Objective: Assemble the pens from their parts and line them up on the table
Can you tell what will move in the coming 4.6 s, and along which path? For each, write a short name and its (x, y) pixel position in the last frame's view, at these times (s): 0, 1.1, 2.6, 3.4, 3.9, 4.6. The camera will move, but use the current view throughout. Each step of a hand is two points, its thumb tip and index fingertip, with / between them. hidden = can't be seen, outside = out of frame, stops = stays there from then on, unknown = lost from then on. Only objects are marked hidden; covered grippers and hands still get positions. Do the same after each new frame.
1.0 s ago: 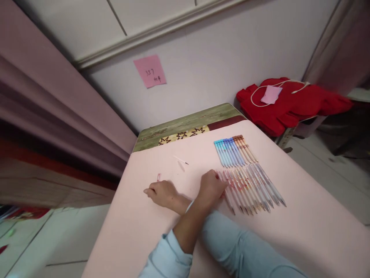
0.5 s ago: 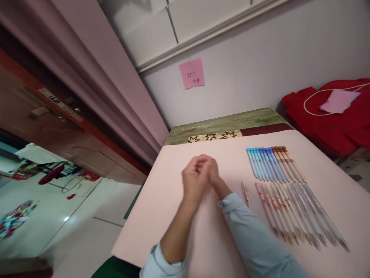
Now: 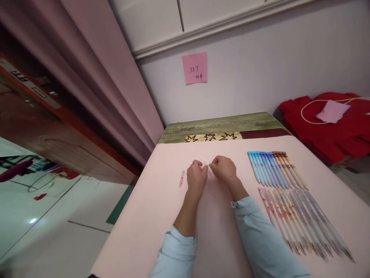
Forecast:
white pen refill: (204, 161) (200, 152) (209, 147) (207, 149) (203, 156) hidden
translucent lower pen barrel: hidden (185, 161) (199, 162) (200, 162) (200, 163) (196, 162)
left hand: (204, 167)/(203, 167) (186, 160)/(186, 157) (199, 163)/(200, 163) (202, 166)/(202, 163) (202, 167)/(201, 163) (199, 165)/(198, 164)
right hand: (213, 165)/(213, 165) (203, 158)/(205, 158) (206, 152)/(204, 153) (204, 155)/(202, 155) (202, 157)/(201, 156) (196, 163)/(197, 161)

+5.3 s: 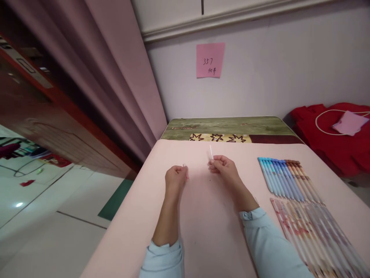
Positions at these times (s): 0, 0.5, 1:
translucent lower pen barrel: (210, 158) (195, 172) (195, 172)
pink upper pen barrel with clip: (185, 170) (180, 163) (180, 163)
left hand: (188, 166)/(185, 172) (180, 160)/(182, 163) (180, 160)/(182, 162)
right hand: (211, 161)/(213, 160) (200, 177)/(199, 177) (201, 176)/(200, 177)

